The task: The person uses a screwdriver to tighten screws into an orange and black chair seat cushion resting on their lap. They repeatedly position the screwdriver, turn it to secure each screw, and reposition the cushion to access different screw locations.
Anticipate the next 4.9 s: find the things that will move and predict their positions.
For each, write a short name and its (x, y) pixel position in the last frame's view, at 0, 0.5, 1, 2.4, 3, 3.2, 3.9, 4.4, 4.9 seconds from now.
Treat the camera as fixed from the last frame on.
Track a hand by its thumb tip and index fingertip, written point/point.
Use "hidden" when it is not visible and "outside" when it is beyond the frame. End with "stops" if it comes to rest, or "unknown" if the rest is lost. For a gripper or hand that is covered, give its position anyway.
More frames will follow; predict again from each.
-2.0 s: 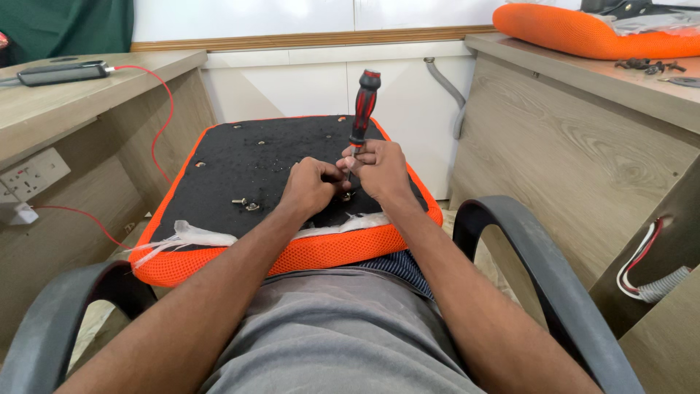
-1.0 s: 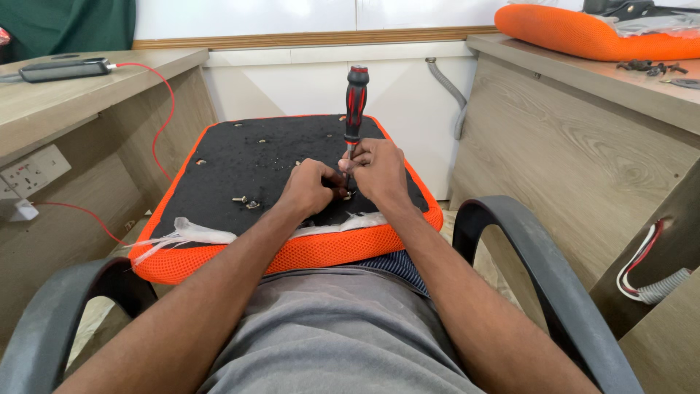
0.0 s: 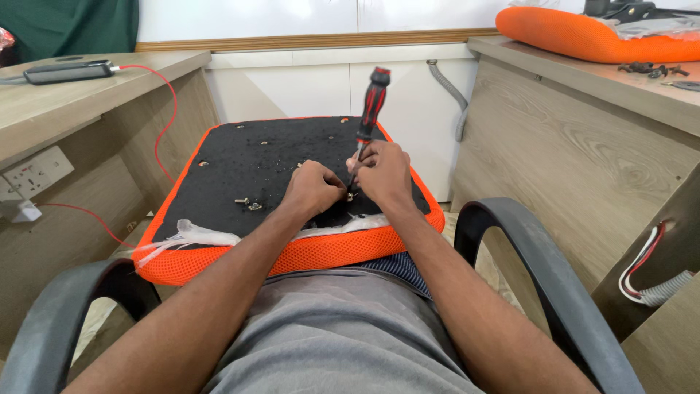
red and black screwdriver: (367, 121) (407, 113) (377, 159) (405, 170) (416, 149) (418, 160) (396, 170) (385, 160) (410, 149)
orange and black seat cushion: (292, 188) (292, 188) (292, 188) (291, 188) (294, 184) (307, 177) (314, 173) (290, 175) (311, 177)
left hand: (341, 194)/(344, 188) (326, 170)/(323, 175) (254, 197)/(255, 180) (265, 206)/(258, 208) (204, 201)/(183, 213) (232, 200)/(212, 224) (269, 191)/(247, 207) (170, 176)/(158, 184) (151, 177)/(153, 188)
right hand: (350, 161)/(357, 164) (366, 135)/(367, 141) (329, 156)/(331, 157) (403, 182)/(417, 180) (421, 154)/(428, 145) (425, 167)/(429, 161) (409, 174)/(405, 161) (396, 164)/(386, 153) (425, 150)/(418, 134)

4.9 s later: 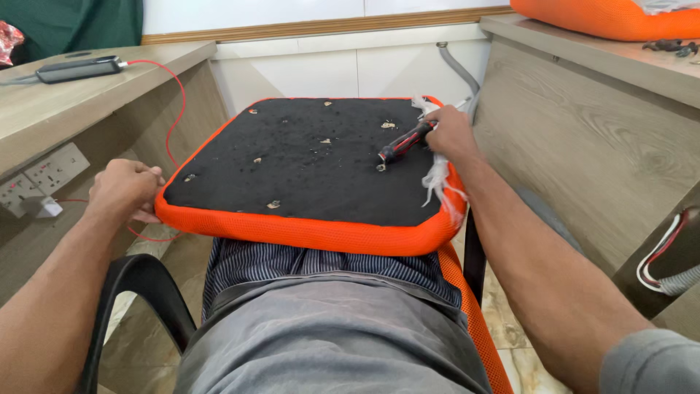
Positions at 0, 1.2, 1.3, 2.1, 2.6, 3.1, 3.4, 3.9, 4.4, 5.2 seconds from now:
red and black screwdriver: (417, 134) (416, 144) (416, 144) (424, 152) (390, 133) (352, 134) (334, 154) (316, 125) (292, 121) (269, 110)
orange and black seat cushion: (314, 166) (312, 174) (310, 176) (309, 179) (303, 178) stops
left hand: (152, 172)/(155, 183) (147, 198)/(158, 206) (143, 205)/(153, 215) (160, 212)/(144, 224) (191, 142)/(191, 144) (248, 173)/(241, 164) (247, 184)/(247, 167) (243, 174)/(242, 162) (243, 180)/(243, 163) (247, 182)/(244, 168)
right hand: (432, 134)/(424, 118) (433, 148)/(436, 132) (433, 149)/(437, 130) (439, 156)/(447, 148) (400, 137)/(409, 141) (320, 134)/(321, 173) (303, 166)/(306, 169) (283, 143)/(286, 157) (261, 142)/(259, 151) (247, 139)/(259, 148)

